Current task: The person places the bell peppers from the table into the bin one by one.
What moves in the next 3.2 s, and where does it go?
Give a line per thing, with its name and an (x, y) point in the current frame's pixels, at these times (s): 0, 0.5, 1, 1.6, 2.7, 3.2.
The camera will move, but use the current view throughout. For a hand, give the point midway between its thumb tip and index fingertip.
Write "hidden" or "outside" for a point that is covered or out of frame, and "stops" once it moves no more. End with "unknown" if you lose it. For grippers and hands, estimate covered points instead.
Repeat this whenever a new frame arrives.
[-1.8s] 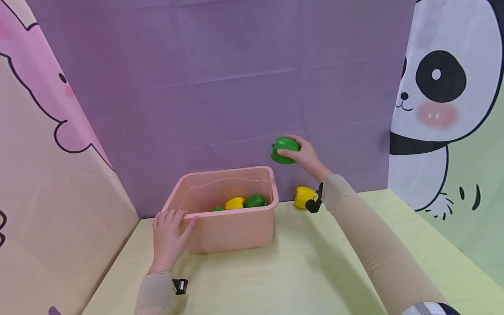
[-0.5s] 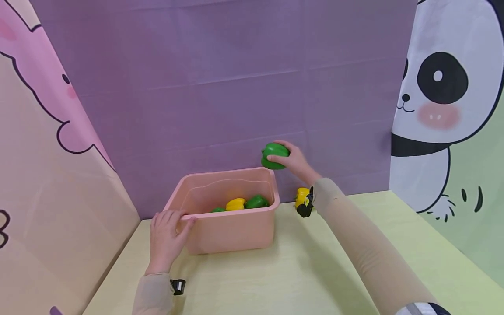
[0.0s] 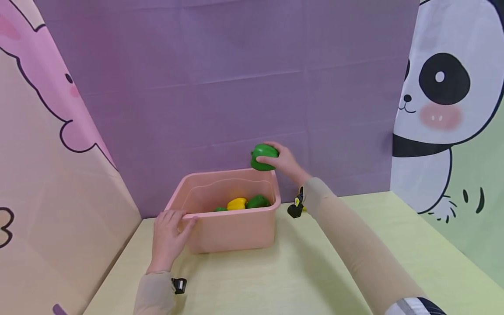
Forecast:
green bell pepper: (265, 157) (253, 159) (245, 163) (235, 170) (227, 178) (228, 173)
right hand: (253, 151) (241, 154) (234, 157) (225, 164) (217, 172) (217, 167)

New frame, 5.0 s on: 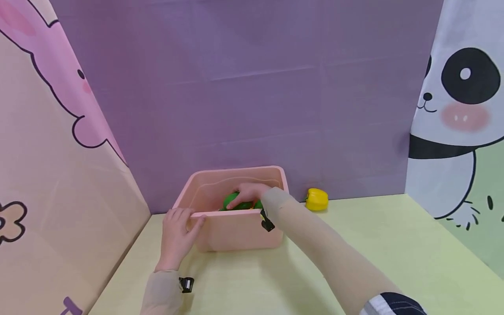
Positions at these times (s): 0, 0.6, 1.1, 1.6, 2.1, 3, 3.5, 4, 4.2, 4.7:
right hand: (222, 204) (225, 210) (220, 199) (224, 178) (252, 159) (295, 171) (299, 184) (298, 193) (296, 196) (298, 202)

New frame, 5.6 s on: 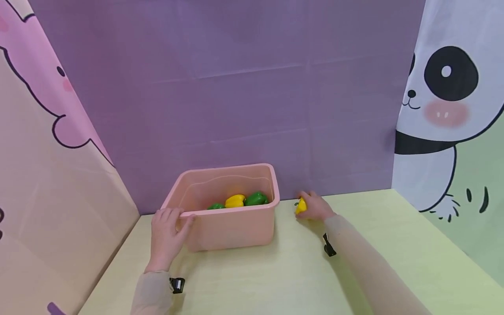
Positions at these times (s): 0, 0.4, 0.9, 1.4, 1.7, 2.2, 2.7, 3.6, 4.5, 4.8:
yellow bell pepper: (303, 207) (303, 207) (304, 207) (304, 206) (304, 206) (304, 207) (304, 203) (306, 196) (305, 186) (305, 184)
right hand: (289, 206) (289, 205) (289, 206) (290, 205) (290, 205) (290, 206) (289, 202) (290, 194) (291, 186) (291, 183)

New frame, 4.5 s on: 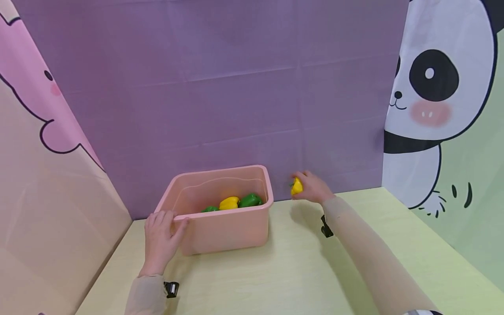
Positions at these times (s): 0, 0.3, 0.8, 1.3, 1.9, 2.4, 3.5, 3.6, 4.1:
yellow bell pepper: (298, 186) (298, 184) (297, 180) (296, 177) (293, 170) (293, 167) (290, 159) (289, 159) (284, 156)
right hand: (285, 187) (284, 184) (284, 180) (282, 177) (280, 170) (279, 167) (276, 161) (275, 160) (271, 157)

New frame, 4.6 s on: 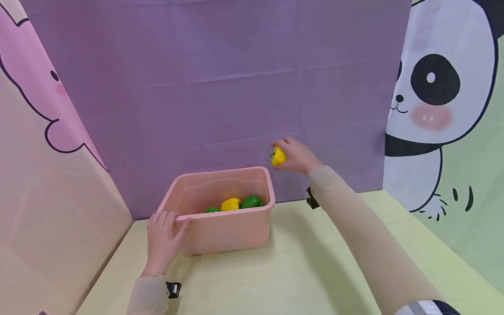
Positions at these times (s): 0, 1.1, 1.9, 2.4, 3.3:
yellow bell pepper: (279, 156) (261, 153) (245, 158) (240, 159) (228, 159)
right hand: (266, 157) (248, 155) (232, 161) (226, 162) (214, 162)

